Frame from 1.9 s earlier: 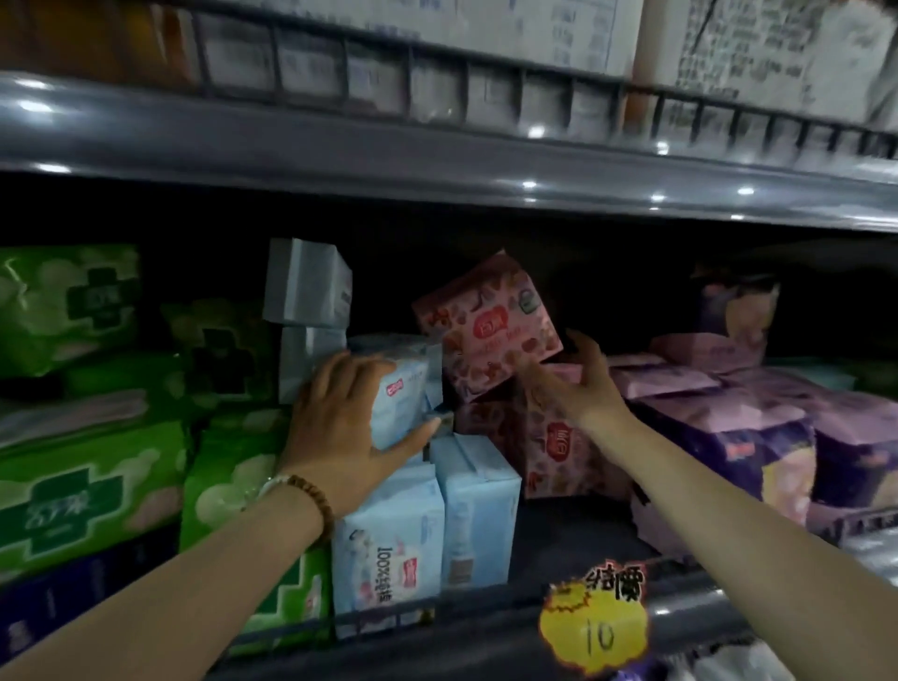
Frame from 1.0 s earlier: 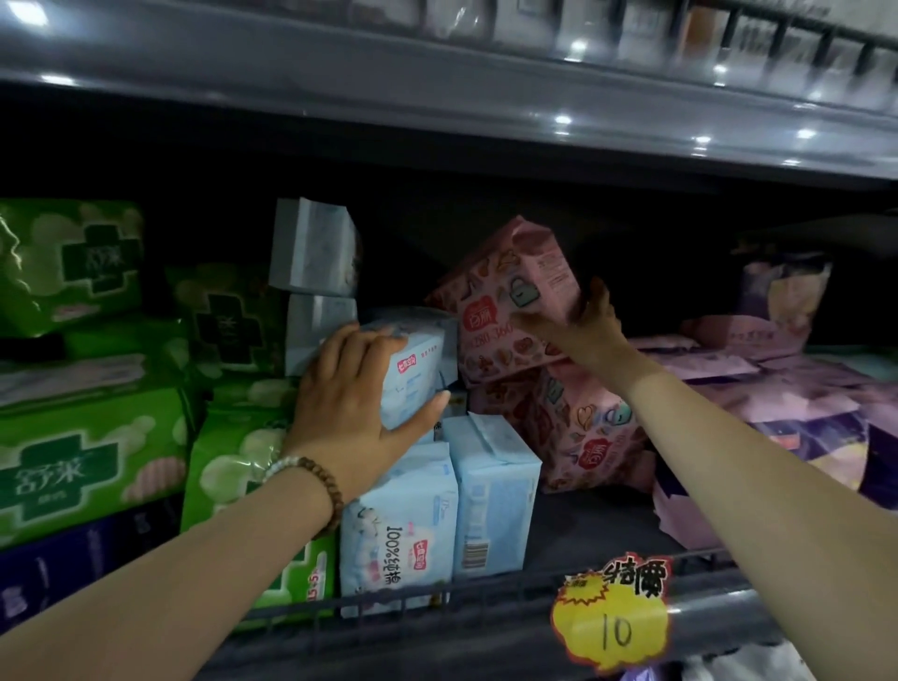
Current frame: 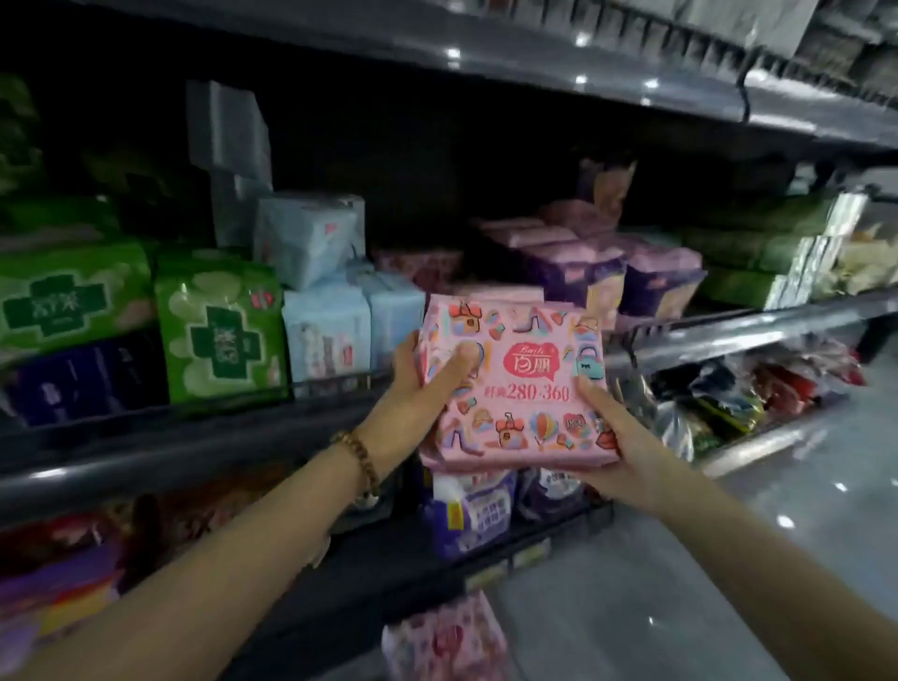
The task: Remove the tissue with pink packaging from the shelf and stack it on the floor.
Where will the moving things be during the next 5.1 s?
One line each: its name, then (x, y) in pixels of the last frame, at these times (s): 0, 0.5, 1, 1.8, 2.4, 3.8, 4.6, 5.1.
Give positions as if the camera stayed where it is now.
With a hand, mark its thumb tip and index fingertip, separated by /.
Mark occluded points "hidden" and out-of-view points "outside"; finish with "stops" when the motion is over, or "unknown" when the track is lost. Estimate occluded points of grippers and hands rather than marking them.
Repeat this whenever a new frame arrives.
pink patterned tissue pack: (515, 382) outside outside outside stops
pink patterned tissue pack: (498, 292) (498, 292) (498, 292) (498, 292) (498, 292) (485, 543) outside outside
left hand: (474, 350)/(447, 330) outside outside outside (446, 379)/(432, 322) (464, 557)/(466, 530) outside (437, 680)/outside
right hand: (575, 395)/(529, 388) outside outside outside (503, 396)/(506, 349) (535, 533)/(508, 521) outside outside/(514, 661)

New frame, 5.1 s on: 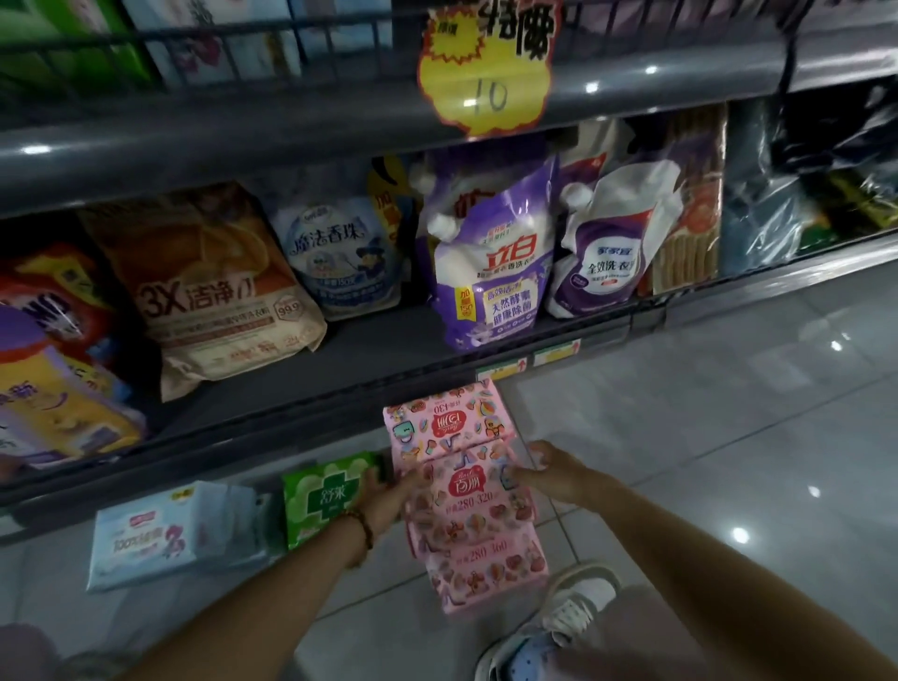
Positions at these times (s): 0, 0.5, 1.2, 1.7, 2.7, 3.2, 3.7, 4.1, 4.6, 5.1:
pink patterned tissue pack: (470, 494) hidden hidden hidden hidden hidden (462, 537) (462, 537) (462, 537) hidden
pink patterned tissue pack: outside outside outside outside outside (519, 518) (502, 603) (467, 451) (455, 442) (429, 434)
left hand: (433, 463)/(414, 470) outside outside outside outside (490, 486)/(476, 523) (473, 571)/(463, 608) (423, 433)/(439, 467) (410, 405)/(363, 400) outside
right hand: (498, 474)/(521, 450) (495, 126)/(499, 6) outside outside outside (551, 450)/(535, 482) (511, 549)/(513, 565) (496, 421)/(486, 428) (498, 403)/(522, 386) outside

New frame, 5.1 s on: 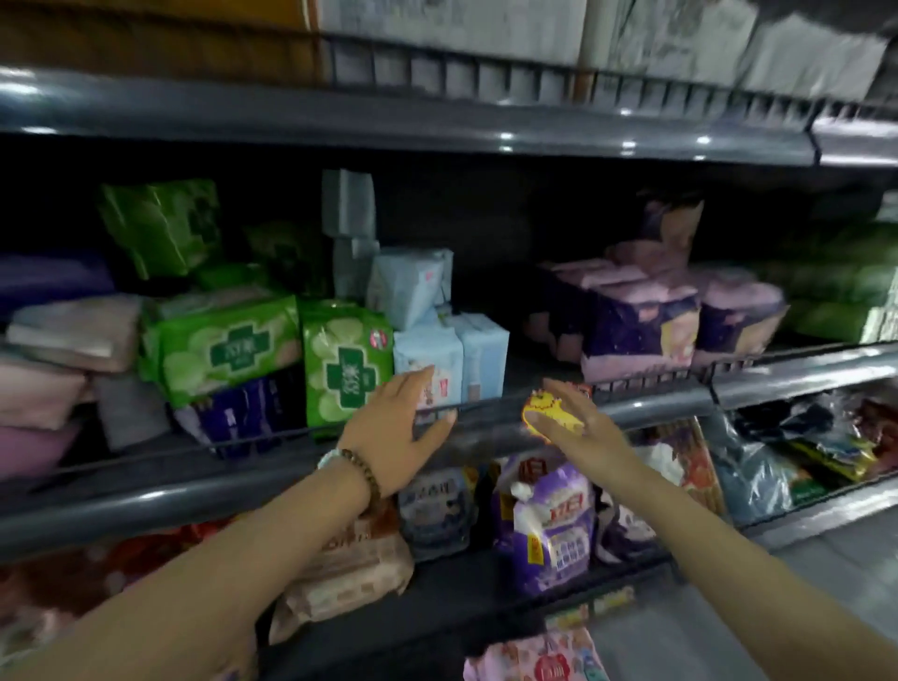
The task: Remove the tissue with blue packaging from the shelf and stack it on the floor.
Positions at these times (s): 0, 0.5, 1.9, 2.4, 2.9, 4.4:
light blue tissue pack: (428, 365) (428, 365) (352, 380) (321, 388) (311, 509) outside
light blue tissue pack: (481, 357) (480, 335) (437, 351) (416, 375) (333, 438) outside
left hand: (454, 406)/(436, 352) (417, 390)/(390, 354) (334, 350)/(313, 386) (342, 348)/(283, 349) (297, 425)/(286, 415) outside
right hand: (528, 412)/(539, 376) (413, 376)/(429, 323) (483, 328)/(453, 328) (424, 375)/(431, 363) (358, 432)/(339, 426) outside

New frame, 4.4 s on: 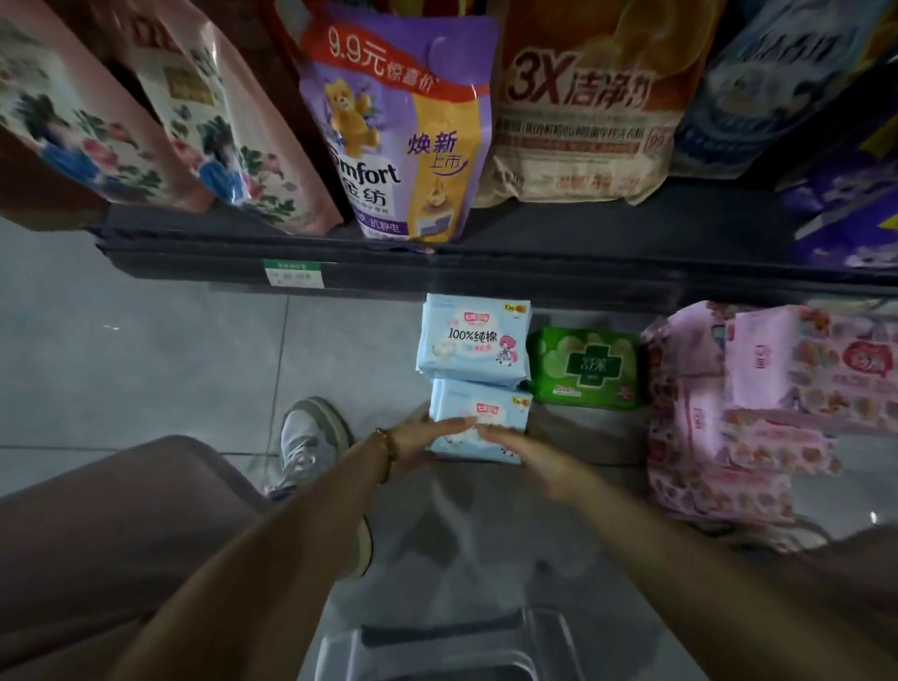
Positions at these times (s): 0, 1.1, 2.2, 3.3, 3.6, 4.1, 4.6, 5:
light blue tissue pack: (480, 417) (479, 399) (493, 463) stops
left hand: (481, 424)/(478, 410) (483, 392)/(466, 363) (451, 298)/(406, 272) unknown
right hand: (472, 430)/(477, 413) (482, 407)/(504, 386) (541, 331)/(570, 275) unknown

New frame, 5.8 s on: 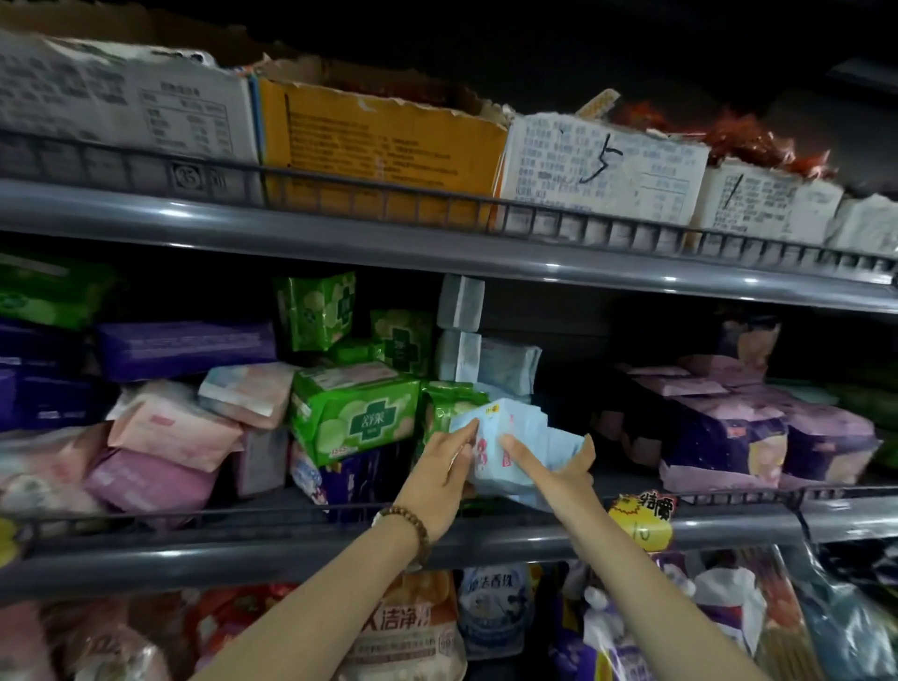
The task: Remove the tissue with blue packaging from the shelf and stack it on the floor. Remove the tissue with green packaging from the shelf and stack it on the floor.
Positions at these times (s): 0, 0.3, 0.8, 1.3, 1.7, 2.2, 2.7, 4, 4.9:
light blue tissue pack: (500, 442) (531, 464) (580, 503) outside outside outside outside outside outside
light blue tissue pack: (554, 461) (597, 471) (572, 555) outside outside outside outside stops
green tissue pack with cross logo: (358, 413) (358, 413) (358, 413) (358, 413) (358, 413) (358, 413) (358, 413) (358, 413) (376, 390)
green tissue pack with cross logo: (445, 414) (445, 414) (445, 414) (445, 414) (445, 414) (445, 414) (445, 414) (445, 414) (455, 458)
left hand: (467, 443)/(480, 417) (546, 461)/(501, 402) (579, 479)/(563, 449) outside outside outside outside (393, 504)/(381, 439) (378, 426)/(388, 347)
right hand: (502, 440)/(581, 427) (562, 458)/(591, 450) (637, 510)/(575, 486) outside outside outside outside (446, 543)/(451, 475) (447, 445)/(465, 389)

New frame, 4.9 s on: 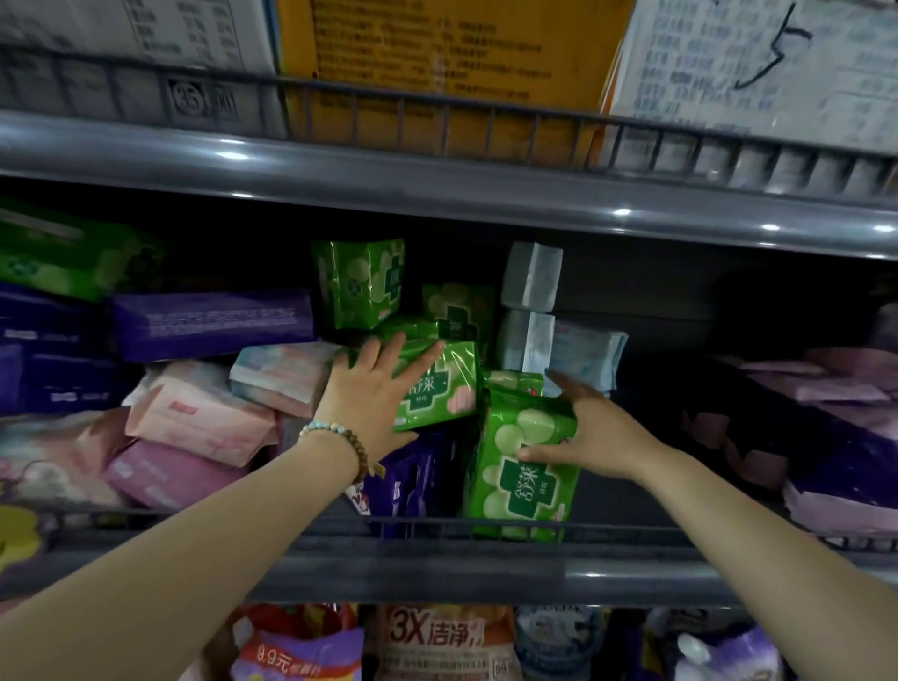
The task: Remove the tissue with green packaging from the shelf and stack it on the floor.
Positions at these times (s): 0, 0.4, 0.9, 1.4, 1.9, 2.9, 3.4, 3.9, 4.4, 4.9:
green tissue pack with cross logo: (428, 382) (405, 345) (329, 413) (349, 467) (568, 645) outside outside outside outside hidden
green tissue pack with cross logo: (523, 470) (533, 466) (447, 421) (396, 381) (570, 470) outside outside outside outside hidden
left hand: (429, 424)/(443, 329) (418, 351)/(360, 283) (343, 358)/(347, 395) (347, 359)/(374, 375) (487, 410)/(521, 462) outside outside outside outside/(476, 653) (520, 471)/(512, 405)
right hand: (515, 455)/(535, 383) (512, 468)/(528, 424) (473, 376)/(460, 389) (430, 330)/(408, 350) (623, 418)/(557, 443) outside outside outside outside (571, 489)/(567, 443)

